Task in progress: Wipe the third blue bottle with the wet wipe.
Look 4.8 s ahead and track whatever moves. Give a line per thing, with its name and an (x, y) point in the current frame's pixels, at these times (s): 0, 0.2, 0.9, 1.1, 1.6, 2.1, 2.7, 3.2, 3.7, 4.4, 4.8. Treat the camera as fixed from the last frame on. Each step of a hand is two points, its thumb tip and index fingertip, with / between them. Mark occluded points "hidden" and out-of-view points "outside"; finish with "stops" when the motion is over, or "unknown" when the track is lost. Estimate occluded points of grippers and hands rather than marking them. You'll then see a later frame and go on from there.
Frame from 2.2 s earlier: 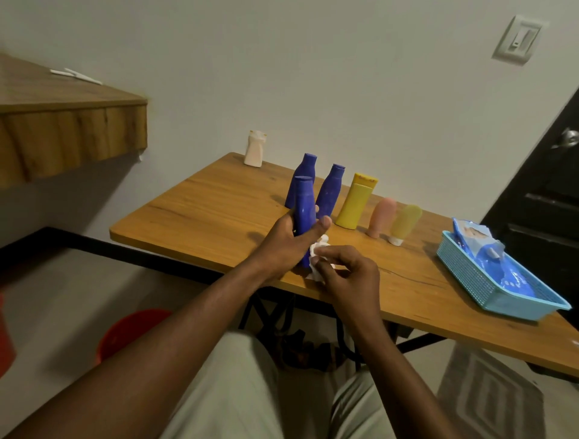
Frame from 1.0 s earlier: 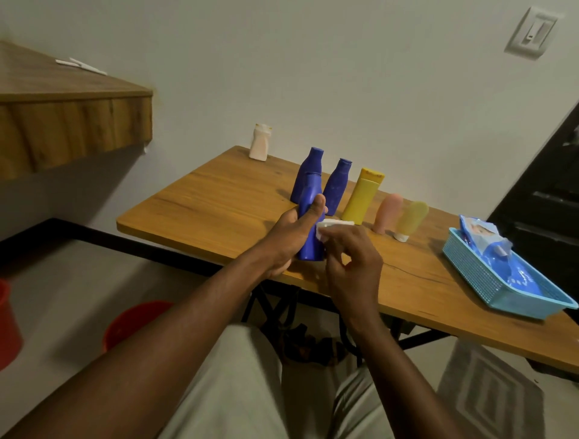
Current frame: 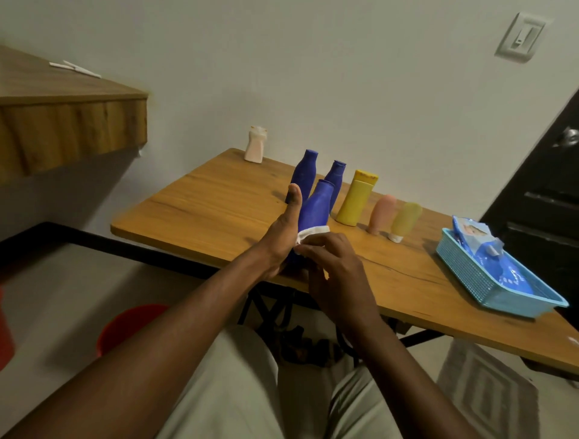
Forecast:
tall blue bottle: (310, 223) (312, 226) (316, 232) (318, 232) (324, 232) (324, 225) (305, 220) (296, 212) (286, 199) (277, 164) (271, 169)
white wet wipe: (312, 234) (332, 194) (334, 187) (341, 192) (351, 216) (340, 225) (311, 255) (311, 222) (302, 246) (298, 207) (295, 197)
left hand: (298, 186)/(327, 223) (295, 189)/(332, 213) (311, 192)/(339, 224) (312, 196)/(334, 228) (322, 204)/(331, 226) (330, 205)/(338, 225) (317, 199)/(313, 204) (308, 192)/(302, 192) (301, 181)/(291, 181) (296, 154)/(275, 149) (290, 161)/(271, 155)
right hand: (303, 267)/(299, 246) (325, 221)/(323, 204) (325, 222)/(325, 202) (339, 211)/(337, 196) (363, 202)/(355, 189) (345, 217)/(341, 200) (316, 241)/(310, 228) (311, 228)/(303, 212) (306, 240)/(302, 229) (302, 193)/(304, 190) (303, 189)/(302, 181)

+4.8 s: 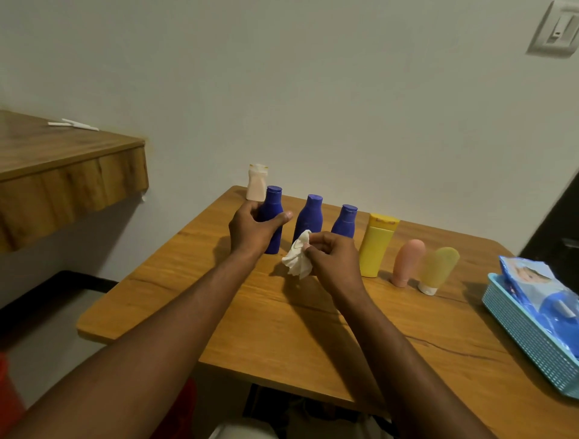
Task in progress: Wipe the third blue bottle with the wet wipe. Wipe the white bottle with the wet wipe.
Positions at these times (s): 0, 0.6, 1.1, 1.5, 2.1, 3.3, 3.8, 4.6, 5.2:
white bottle: (257, 183) (257, 183) (257, 183) (257, 182) (245, 176) (314, 307) (307, 305) (312, 320) (307, 317)
white wet wipe: (299, 255) (291, 236) (281, 157) (287, 162) (282, 162) (327, 327) (313, 346) (339, 301) (335, 295)
left hand: (290, 212)/(268, 205) (261, 196)/(252, 196) (256, 174)/(241, 163) (268, 185)/(249, 174) (258, 179)/(245, 172) (316, 295)/(327, 296) (299, 290)/(314, 294) (315, 306)/(333, 310) (309, 303)/(326, 308)
right hand: (307, 246)/(306, 235) (300, 227)/(300, 215) (288, 146)/(285, 139) (292, 152)/(287, 145) (288, 151)/(284, 143) (324, 357)/(316, 317) (312, 384)/(303, 346) (311, 347)/(325, 296) (303, 345)/(328, 292)

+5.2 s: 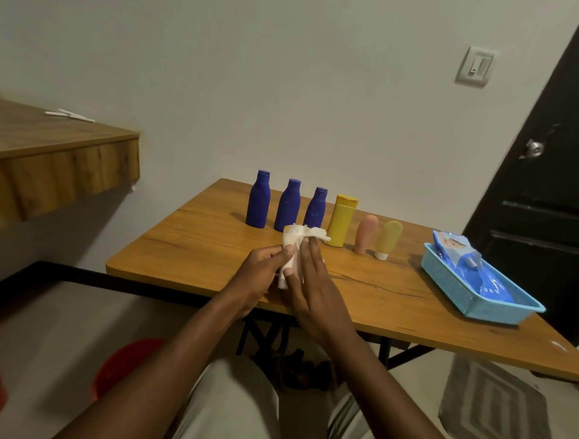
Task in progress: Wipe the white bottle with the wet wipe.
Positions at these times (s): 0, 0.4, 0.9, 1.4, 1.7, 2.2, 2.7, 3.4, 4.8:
white wet wipe: (309, 236) (303, 274) (313, 260) (310, 252) (308, 238) (312, 232) (317, 258) (312, 239) (299, 251)
left hand: (291, 246)/(303, 251) (286, 242)/(295, 246) (289, 246)/(299, 251) (292, 247)/(299, 250) (290, 260)/(299, 249) (298, 259)/(299, 247) (294, 253)/(294, 235) (304, 260)/(302, 230) (295, 266)/(294, 236)
right hand: (287, 269)/(305, 236) (292, 290)/(301, 262) (315, 258)/(318, 249) (284, 285)/(295, 251) (283, 268)/(289, 235) (311, 244)/(317, 223) (321, 249)/(308, 241) (307, 243)/(303, 225) (288, 251)/(290, 234)

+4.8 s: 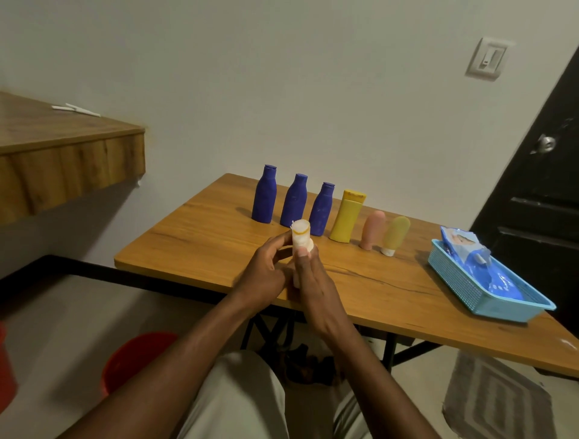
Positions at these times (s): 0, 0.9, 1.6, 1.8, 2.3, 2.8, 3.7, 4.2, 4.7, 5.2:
white bottle: (300, 248) (301, 240) (319, 258) (312, 254) (324, 274) (321, 267) (324, 259) (323, 255) (336, 277) (341, 290)
white wet wipe: (308, 246) (323, 253) (338, 285) (320, 287) (323, 312) (333, 302) (329, 298) (322, 301) (355, 281) (368, 281)
left hand: (302, 261)/(301, 231) (309, 234)/(302, 221) (329, 256)/(324, 241) (321, 249)/(315, 238) (335, 270)/(328, 256) (331, 260)/(320, 247) (331, 254)/(322, 241) (333, 251)/(324, 239) (346, 274)/(347, 259) (348, 296)/(351, 274)
right hand: (297, 246)/(298, 228) (341, 247)/(316, 244) (367, 281)/(335, 269) (332, 288)/(330, 273) (317, 317)/(320, 303) (346, 303)/(351, 288) (328, 300)/(335, 287) (322, 303)/(330, 292) (358, 286)/(358, 262) (375, 282)/(376, 266)

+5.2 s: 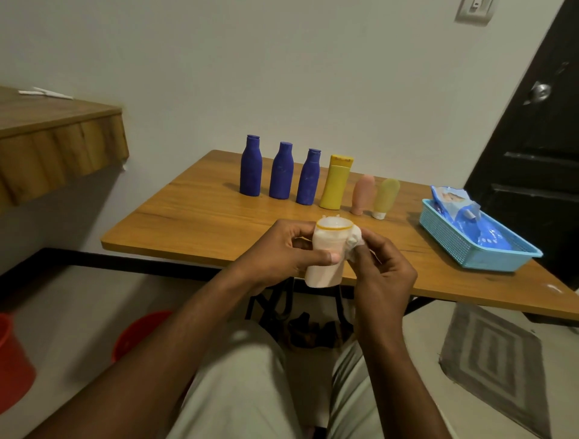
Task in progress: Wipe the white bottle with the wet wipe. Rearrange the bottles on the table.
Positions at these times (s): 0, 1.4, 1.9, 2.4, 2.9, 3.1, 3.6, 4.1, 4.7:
white bottle: (327, 253) (298, 210) (236, 147) (210, 157) (216, 164) stops
white wet wipe: (353, 241) (305, 253) (269, 177) (236, 185) (232, 185) (231, 186) (263, 180) (324, 181) (330, 183)
left hand: (334, 257)/(337, 236) (299, 203)/(297, 183) (239, 140)/(236, 122) (209, 156)/(211, 144) (213, 164)/(212, 150) (209, 172)/(210, 150) (221, 141)/(221, 125) (312, 144)/(313, 133) (321, 150)/(310, 151)
right hand: (360, 241)/(360, 225) (315, 244)/(313, 233) (274, 170)/(270, 162) (240, 179)/(246, 178) (238, 181)/(241, 175) (237, 182)/(240, 176) (269, 175)/(272, 167) (333, 175)/(337, 169) (341, 177)/(342, 172)

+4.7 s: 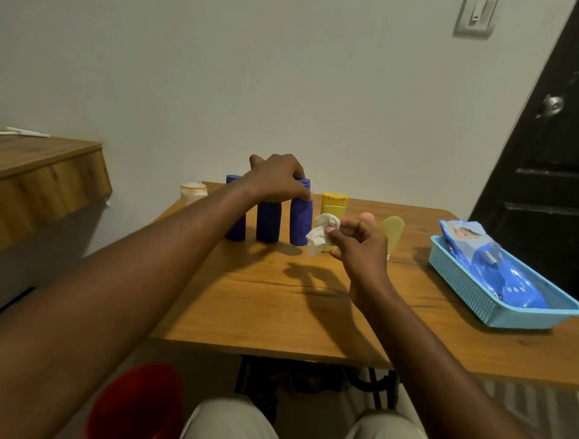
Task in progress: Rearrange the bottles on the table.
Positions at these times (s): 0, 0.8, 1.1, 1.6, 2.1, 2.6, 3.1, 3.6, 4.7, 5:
small blue bottle: (301, 215) (294, 290) (304, 304) (299, 294) (311, 294) (310, 295) (311, 297) (311, 292) stops
white wet wipe: (321, 233) (304, 295) (304, 280) (314, 312) (314, 332) (319, 296) (330, 285) (324, 286) (336, 269) (326, 306)
left hand: (309, 191)/(298, 192) (298, 242)/(295, 244) (307, 253)/(308, 252) (304, 249)/(303, 243) (313, 256)/(311, 254) (317, 254)/(317, 238) (320, 261)/(325, 237) (326, 267)/(325, 244) (335, 269)/(322, 244) (333, 268)/(319, 243)
right hand: (333, 226)/(335, 219) (312, 307)/(309, 293) (310, 303)/(303, 275) (312, 341)/(305, 312) (309, 354)/(298, 330) (321, 320)/(317, 294) (338, 271)/(330, 264) (334, 272)/(328, 262) (342, 271)/(333, 249) (322, 311)/(308, 297)

